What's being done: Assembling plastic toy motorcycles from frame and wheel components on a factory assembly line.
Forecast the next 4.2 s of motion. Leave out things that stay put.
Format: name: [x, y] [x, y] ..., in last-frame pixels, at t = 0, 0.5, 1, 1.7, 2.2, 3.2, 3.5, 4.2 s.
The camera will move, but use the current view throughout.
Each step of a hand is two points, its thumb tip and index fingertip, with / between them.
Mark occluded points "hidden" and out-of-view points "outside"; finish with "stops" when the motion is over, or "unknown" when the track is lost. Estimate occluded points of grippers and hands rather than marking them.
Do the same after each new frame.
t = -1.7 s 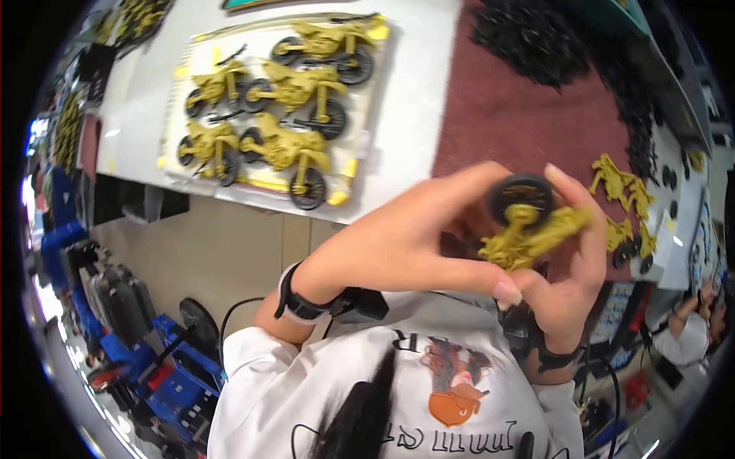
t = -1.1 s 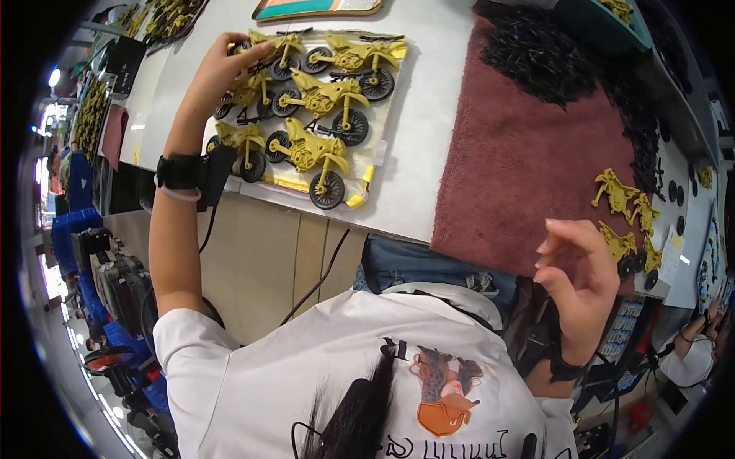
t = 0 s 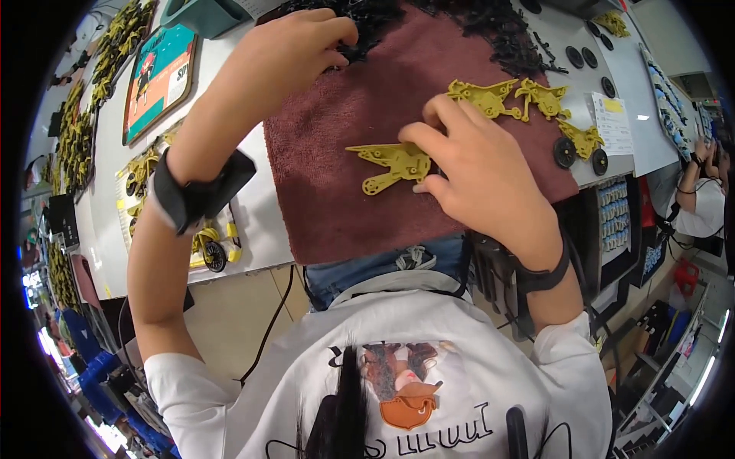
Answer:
black toy wheel: hidden [457, 207] [464, 199] [383, 198] [353, 187] stops
black toy kickstand: hidden hidden [309, 210] [329, 228] [332, 227] [370, 231] [392, 234] hidden
left hand: [341, 54]/[349, 36] [292, 59]/[303, 36] [308, 207]/[314, 190] [333, 235]/[326, 228] [338, 230]/[324, 235] [369, 238]/[355, 234] [390, 249]/[378, 239] [394, 259]/[382, 252]
right hand: [430, 177]/[424, 146] [480, 209]/[472, 163] [464, 216]/[487, 203] [403, 214]/[387, 177] [434, 212]/[411, 156] [503, 60]/[516, 57] [390, 15]/[401, 0] [487, 28]/[488, 11]

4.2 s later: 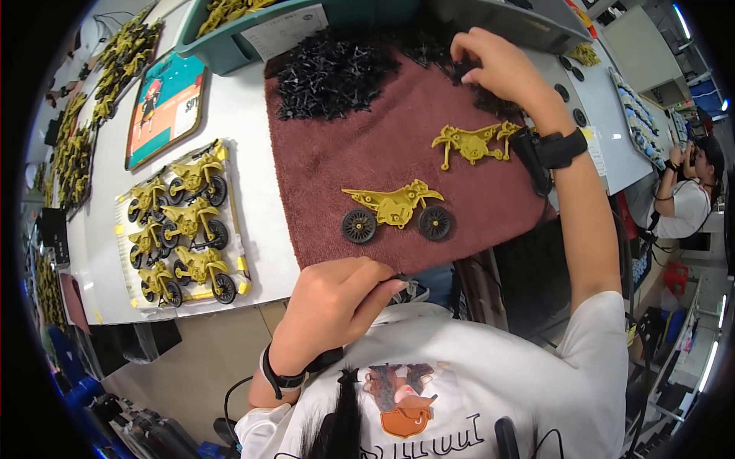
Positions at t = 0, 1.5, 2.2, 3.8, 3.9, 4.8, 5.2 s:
yellow motorcycle base frame half: [395, 205] [395, 205] [395, 205] [390, 217] stops
yellow motorcycle cover frame half: [470, 143] [470, 143] hidden [400, 217] [400, 217] [403, 232] [400, 230]
black toy wheel: [359, 225] [359, 225] [359, 225] hidden hidden [356, 251] [357, 231]
black toy kickstand: hidden [388, 233] hidden hidden hidden [404, 251] [398, 246]
black toy handlebar: [464, 69] [427, 203] [399, 177] [402, 186] [402, 185] [412, 190] [423, 199]
left hand: [396, 289]/[385, 283] [391, 244]/[376, 251] [389, 242]/[382, 249] [365, 240]/[371, 200] [365, 241]/[370, 201] [343, 243]/[321, 235] [362, 245]/[347, 206]
right hand: [467, 76]/[469, 61] [429, 209]/[431, 197] [398, 188]/[407, 174] [423, 218]/[413, 199] [426, 218]/[415, 198] [415, 230]/[437, 181] [417, 234]/[442, 167]

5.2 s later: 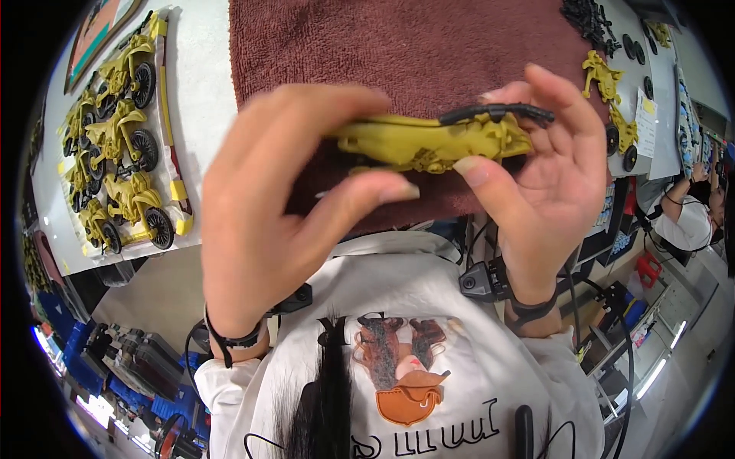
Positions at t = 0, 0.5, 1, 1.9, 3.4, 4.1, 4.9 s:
yellow motorcycle base frame half: [431, 129] [440, 163] [479, 119] [459, 217] [474, 271] [468, 266] [478, 330]
yellow motorcycle cover frame half: [432, 147] [438, 181] [484, 123] [457, 241] [478, 260] [482, 244] [484, 323]
black toy wheel: [358, 136] [370, 90] [385, 40] [545, 264] [537, 343] [561, 316] [526, 396]
black toy kickstand: [431, 178] [423, 166] [415, 152] [394, 230] [417, 275] [420, 263] [428, 230]
black toy handlebar: [496, 111] [516, 177] [554, 136] hidden hidden hidden hidden
left hand: [367, 168]/[349, 93] [399, 205]/[359, 135] [437, 202]/[402, 92] [440, 247]/[391, 190] [463, 313]/[416, 219] [444, 292]/[405, 209] [441, 313]/[423, 315]
right hand: [464, 162]/[533, 68] [459, 222]/[498, 132] [512, 183]/[516, 92] [433, 256]/[460, 177] [426, 270]/[465, 216] [420, 262]/[456, 201] [420, 349]/[459, 280]

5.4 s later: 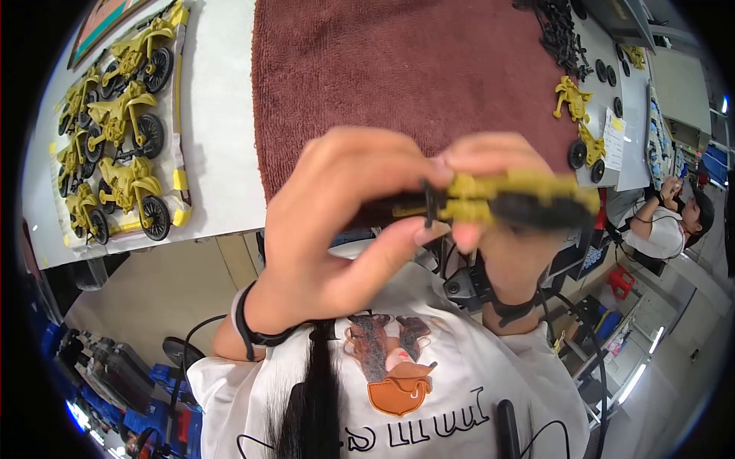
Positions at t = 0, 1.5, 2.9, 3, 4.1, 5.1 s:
yellow motorcycle base frame half: [469, 195] [405, 140] [493, 164] [480, 159] [435, 208] [68, 213]
yellow motorcycle cover frame half: [469, 207] [407, 141] [497, 168] [485, 163] [439, 213] [68, 213]
black toy wheel: [540, 211] hidden [421, 103] [413, 101] [412, 169] hidden
black toy kickstand: [431, 203] hidden [431, 179] [420, 176] hidden hidden
black toy handlebar: hidden [446, 104] [549, 165] [536, 167] hidden [64, 181]
left hand: [423, 237]/[418, 184] [380, 160]/[405, 113] [447, 255]/[425, 123] [440, 242]/[420, 129] [422, 267]/[414, 155] [60, 222]/[56, 216]
right hand: [441, 245]/[460, 152] [445, 149]/[453, 115] [512, 199]/[511, 124] [503, 200]/[504, 121] [413, 257]/[452, 103] [466, 169]/[440, 140]

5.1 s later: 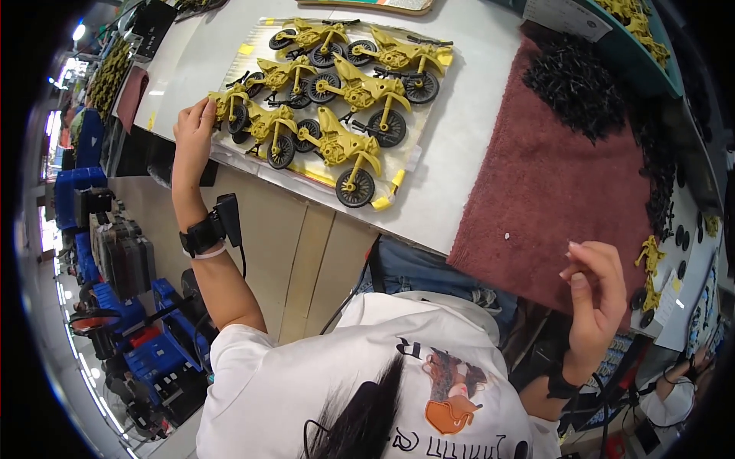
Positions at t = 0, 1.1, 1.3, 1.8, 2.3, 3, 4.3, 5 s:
yellow frame half with wheels: [650, 296] [651, 292] [589, 242] stops
black toy handlebar: hidden hidden hidden hidden hidden [665, 248] [588, 245] [585, 241]
left hand: [212, 105]/[208, 97] outside [573, 84]/[578, 63] [581, 87]/[587, 73] [595, 71]/[601, 59] [591, 65]/[602, 59] [528, 257]/[533, 249] [508, 258]/[505, 254]
right hand: [579, 273]/[575, 249] [641, 314]/[660, 284] [591, 269]/[605, 235] [657, 199]/[663, 184] [665, 189]/[671, 186] [655, 253]/[662, 234] [583, 259]/[589, 234] [582, 254]/[586, 230]

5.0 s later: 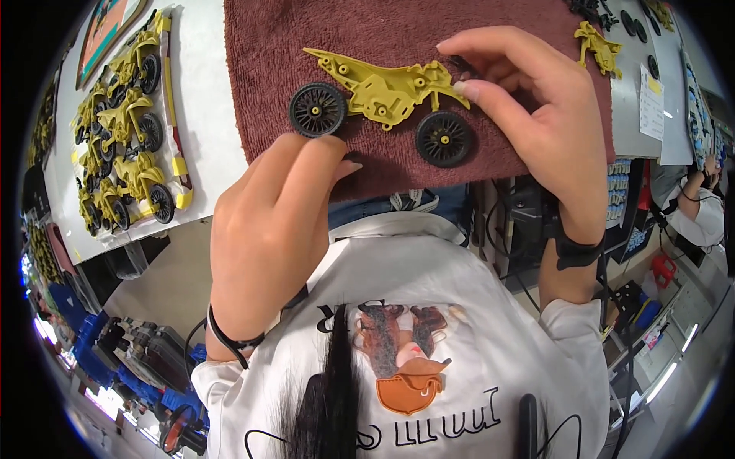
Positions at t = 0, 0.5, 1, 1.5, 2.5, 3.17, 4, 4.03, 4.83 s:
yellow frame half with wheels: [385, 92] [385, 92] [385, 92] [387, 89] [421, 83] [395, 88] [404, 101] [404, 101] [451, 98]
yellow motorcycle cover frame half: [598, 48] [598, 48] hidden hidden [449, 114] [408, 92] [421, 124] [422, 126] [471, 108]
black toy kickstand: [350, 157] [387, 127] [395, 128] [396, 126] hidden hidden hidden hidden [365, 119]
black toy handlebar: [462, 65] [467, 67] [420, 44] [410, 50] [436, 37] [418, 41] [483, 78] [488, 80] hidden
left hand: [346, 160]/[329, 160] [380, 142]/[358, 154] [388, 141]/[366, 165] [391, 141]/[364, 168] [373, 136]/[418, 57] [353, 123]/[384, 60] [381, 146]/[346, 84] [381, 148]/[345, 79] [388, 160]/[362, 80]
right hand: [472, 87]/[451, 50] [477, 87]/[452, 48] [431, 55]/[418, 30] [421, 65]/[442, 31] [491, 193]/[496, 130] [445, 92]/[440, 59] [441, 138]/[457, 56] [445, 144]/[462, 57] [445, 149]/[459, 43]

